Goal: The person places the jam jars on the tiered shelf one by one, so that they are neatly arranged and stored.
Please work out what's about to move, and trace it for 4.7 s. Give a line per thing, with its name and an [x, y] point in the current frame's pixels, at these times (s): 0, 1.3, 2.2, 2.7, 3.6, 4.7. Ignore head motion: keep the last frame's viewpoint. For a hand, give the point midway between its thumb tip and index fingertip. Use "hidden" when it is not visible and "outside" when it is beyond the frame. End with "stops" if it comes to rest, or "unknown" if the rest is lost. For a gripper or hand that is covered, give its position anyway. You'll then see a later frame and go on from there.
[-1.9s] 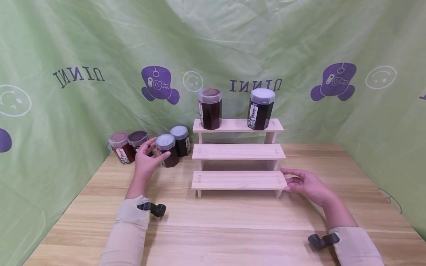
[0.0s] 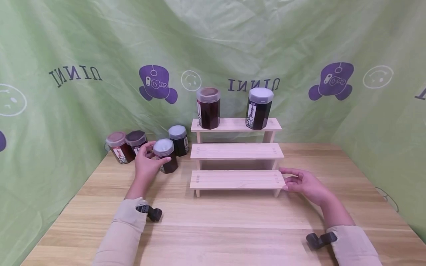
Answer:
dark red jam jar with pale lid: [166, 156] [165, 162] [165, 160] [165, 157] [175, 156] [195, 153]
left hand: [161, 151] [158, 157] [158, 154] [158, 152] [167, 149] [188, 146]

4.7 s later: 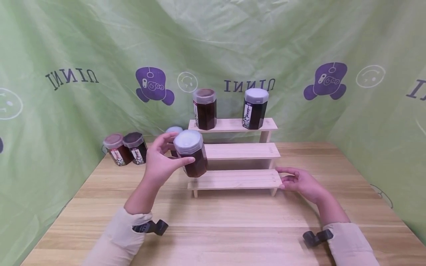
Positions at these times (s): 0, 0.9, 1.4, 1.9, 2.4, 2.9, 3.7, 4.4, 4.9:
dark red jam jar with pale lid: [192, 154] [212, 152] [224, 148] [235, 147] [246, 146] [252, 143] [257, 138] stops
left hand: [184, 147] [207, 144] [220, 140] [233, 138] [246, 138] [252, 133] [257, 129] [256, 127] [252, 131]

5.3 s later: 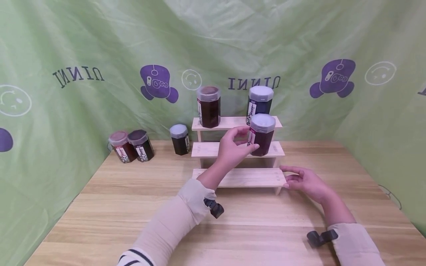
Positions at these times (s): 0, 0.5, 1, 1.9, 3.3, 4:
left hand: [255, 137] [250, 145] [237, 150] [203, 146] [172, 138] [173, 137]

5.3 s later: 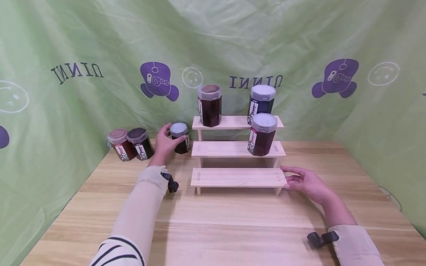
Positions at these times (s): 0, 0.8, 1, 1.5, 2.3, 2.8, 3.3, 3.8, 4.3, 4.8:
black jam jar with pale lid: [180, 138] [180, 139] [180, 140] [179, 144] [179, 149] [178, 151] [177, 153] [175, 155] [176, 155] [179, 152]
left hand: [177, 130] [177, 130] [177, 132] [176, 135] [176, 140] [175, 142] [174, 144] [171, 146] [172, 146] [175, 142]

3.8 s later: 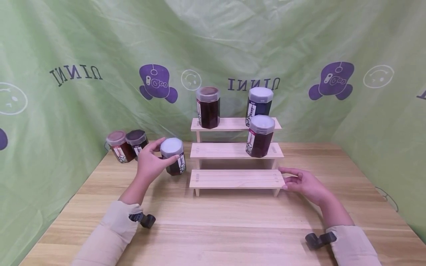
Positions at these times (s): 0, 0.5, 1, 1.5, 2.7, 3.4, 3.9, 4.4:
black jam jar with pale lid: [174, 157] [174, 156] [178, 154] [186, 152] [202, 139] [205, 136] stops
left hand: [170, 148] [171, 147] [174, 144] [182, 141] [200, 128] [203, 126] [202, 126] [199, 128]

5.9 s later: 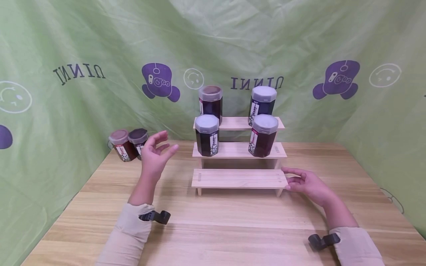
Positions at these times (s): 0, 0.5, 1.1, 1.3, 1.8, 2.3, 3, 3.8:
dark jam jar with dark lid: [140, 143] [140, 143] [140, 143] [140, 143] [142, 144] [143, 144] [146, 145] [152, 145]
left hand: [170, 139] [154, 139] [141, 140] [139, 140] [137, 140] [137, 141] [142, 144] [146, 141]

